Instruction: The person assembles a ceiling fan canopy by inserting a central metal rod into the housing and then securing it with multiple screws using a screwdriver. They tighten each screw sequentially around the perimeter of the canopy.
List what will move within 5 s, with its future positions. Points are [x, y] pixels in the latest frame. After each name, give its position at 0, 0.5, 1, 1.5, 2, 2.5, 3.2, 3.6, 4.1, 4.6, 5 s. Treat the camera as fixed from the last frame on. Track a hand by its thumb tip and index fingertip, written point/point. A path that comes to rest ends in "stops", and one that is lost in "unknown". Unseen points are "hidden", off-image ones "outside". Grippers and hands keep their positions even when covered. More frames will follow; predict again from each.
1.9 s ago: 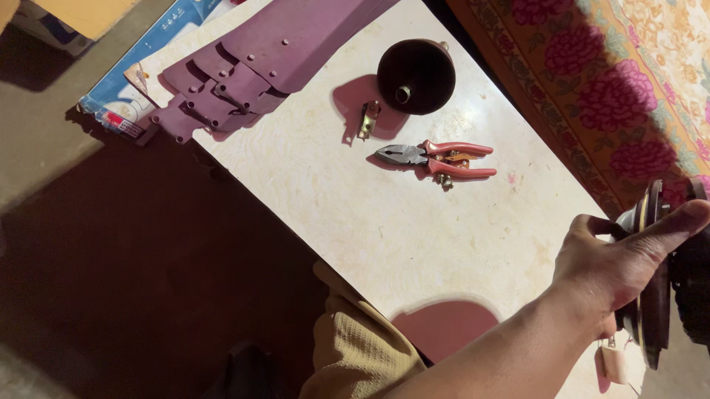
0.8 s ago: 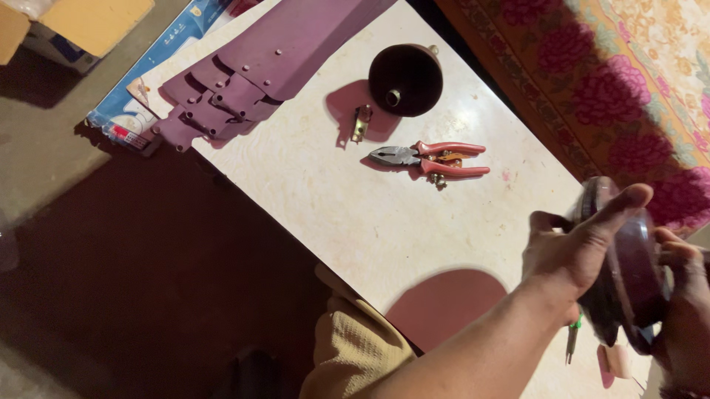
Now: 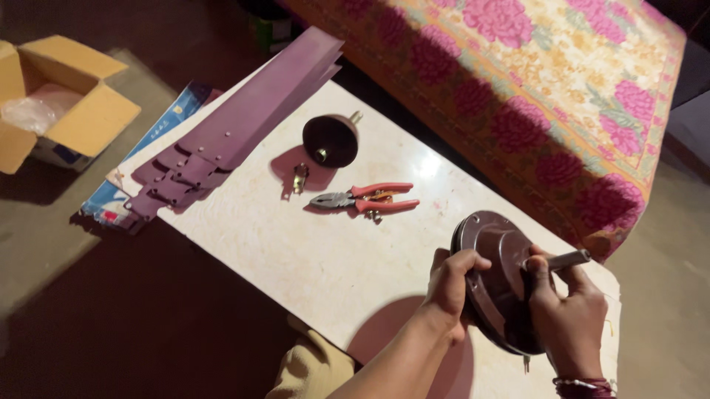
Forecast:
round maroon fan motor housing with metal shaft: [501, 282] [500, 293] [488, 291] [478, 288] [470, 287] [476, 283] [474, 287] [475, 289] [479, 286] [489, 299] [483, 302]
left hand: [486, 258]/[485, 257] [480, 269]/[499, 278] [465, 267]/[477, 278] [448, 257]/[438, 264] [444, 256]/[420, 264] [447, 257]/[421, 279] [438, 262]/[425, 269] [449, 256]/[439, 259] [490, 271]/[437, 235] [507, 277]/[449, 238] [505, 280]/[450, 246]
right hand: [538, 259]/[540, 248] [525, 277]/[529, 266] [514, 280]/[517, 274] [494, 282]/[507, 271] [474, 281]/[491, 264] [470, 277]/[496, 261] [471, 282]/[490, 253] [471, 281]/[491, 253] [473, 283]/[494, 252] [522, 343]/[533, 315] [501, 353]/[517, 318]

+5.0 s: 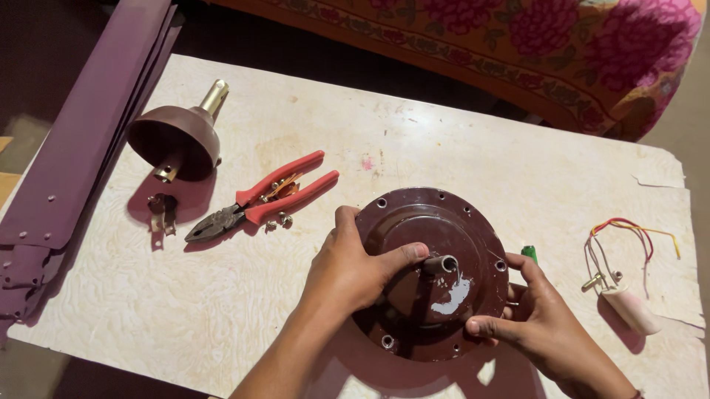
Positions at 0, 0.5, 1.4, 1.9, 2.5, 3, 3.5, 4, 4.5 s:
left hand: [425, 249]/[361, 220] [429, 250]/[361, 223] [434, 253]/[347, 221] [434, 252]/[344, 224] [437, 262]/[346, 239] [433, 260]/[344, 256] [424, 262]/[354, 283] [417, 268]/[345, 275] [419, 277]/[350, 258]
right hand: [474, 323]/[494, 266] [475, 319]/[490, 263] [462, 331]/[496, 261] [459, 342]/[500, 257] [429, 346]/[464, 238] [428, 342]/[467, 236] [431, 346]/[470, 240] [432, 349]/[468, 244] [434, 353]/[465, 242]

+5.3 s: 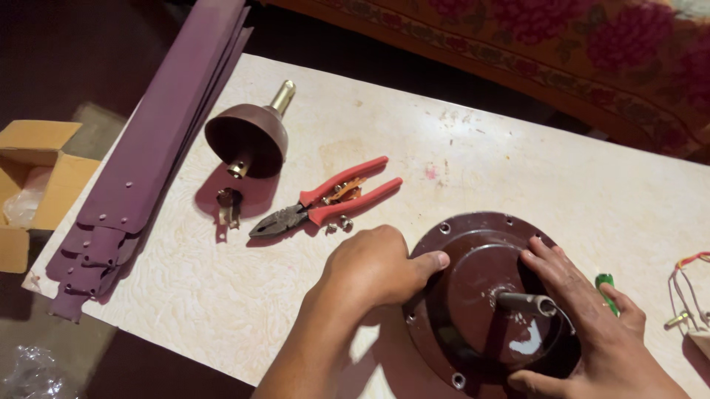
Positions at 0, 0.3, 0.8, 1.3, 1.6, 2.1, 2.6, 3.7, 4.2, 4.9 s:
round maroon fan motor housing with metal shaft: [495, 304] [485, 298] [469, 278] [478, 283] [483, 286] [484, 280] [486, 281] [487, 282] [481, 281] [475, 283]
left hand: [447, 269]/[391, 281] [432, 269]/[398, 258] [445, 261]/[405, 238] [451, 268]/[385, 264] [457, 266]/[408, 236] [461, 264]/[402, 246] [466, 268]/[395, 257] [472, 266]/[395, 261] [466, 267]/[392, 255] [455, 248]/[405, 234]
right hand: [511, 376]/[525, 254] [543, 306]/[530, 246] [515, 307]/[506, 274] [525, 318]/[520, 283] [534, 318]/[524, 286] [534, 306]/[529, 284] [545, 308]/[537, 291] [551, 319]/[541, 299] [535, 311]/[524, 277] [496, 300]/[507, 255]

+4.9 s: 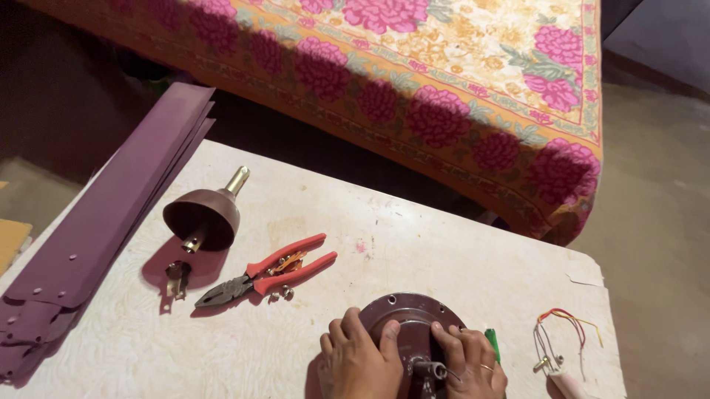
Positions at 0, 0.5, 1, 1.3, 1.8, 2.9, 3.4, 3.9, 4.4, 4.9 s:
round maroon fan motor housing with metal shaft: [413, 354] [417, 345] [423, 345] [424, 347] [421, 346] [422, 349] [408, 364] [410, 360] [406, 363] [412, 370]
left hand: [396, 323]/[353, 308] [403, 319]/[387, 294] [408, 315]/[366, 302] [409, 314]/[363, 310] [403, 315]/[366, 309] [401, 316]/[364, 308] [399, 320]/[367, 301] [396, 321]/[388, 315] [442, 371]/[393, 315] [434, 371]/[398, 321]
right hand: [431, 368]/[439, 325] outside/[437, 309] outside/[444, 311] outside/[444, 312] outside/[437, 310] outside/[435, 309] outside/[440, 328] outside/[436, 322] [410, 382]/[432, 327] outside/[442, 328]

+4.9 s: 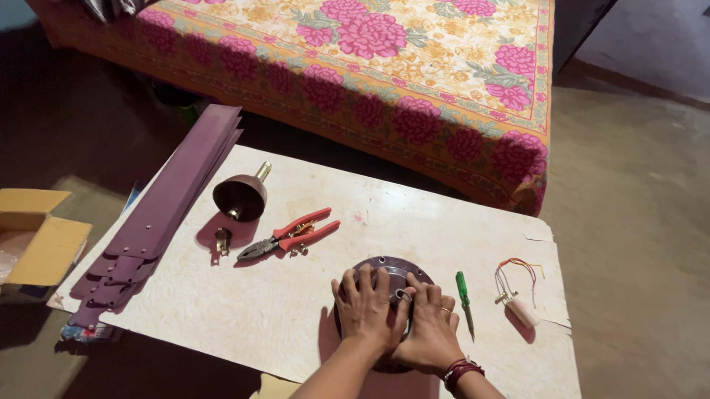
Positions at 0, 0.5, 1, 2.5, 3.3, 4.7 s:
left hand: [408, 301]/[380, 269] [409, 312]/[386, 266] [418, 311]/[384, 270] [428, 321]/[394, 270] [433, 316]/[397, 265] [425, 328]/[405, 269]
right hand: [386, 346]/[415, 273] [423, 341]/[408, 273] [358, 239]/[354, 234] [408, 205]/[405, 207] [414, 260]/[411, 271] [425, 262]/[425, 275]

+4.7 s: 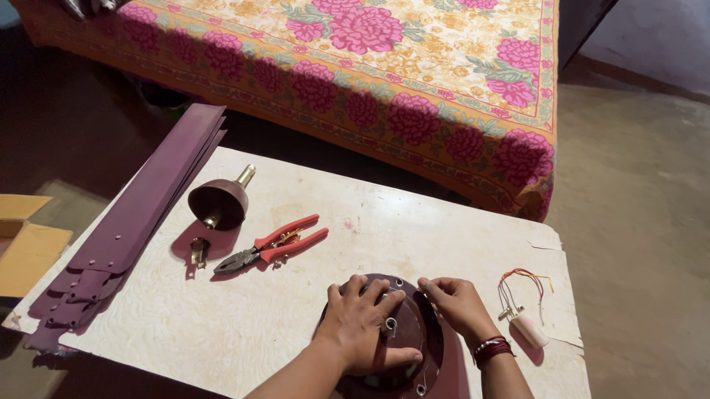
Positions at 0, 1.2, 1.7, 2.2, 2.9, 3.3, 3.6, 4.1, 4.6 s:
round maroon fan motor housing with metal shaft: [386, 335] [384, 338] [382, 337] [377, 346] [377, 353] stops
small metal screw: hidden [404, 281] [405, 279] [405, 277] [401, 294] [400, 297] hidden hidden hidden
left hand: [417, 362]/[397, 291] [414, 361]/[395, 293] [418, 361]/[397, 291] [408, 377]/[394, 303] [407, 385]/[392, 307] stops
right hand: [420, 281]/[420, 294] [408, 281]/[403, 273] [423, 266]/[420, 258] [407, 284]/[409, 272] [404, 297]/[399, 289] [404, 300]/[397, 290] [404, 300]/[399, 293] [402, 299]/[404, 291] [402, 300]/[400, 296]

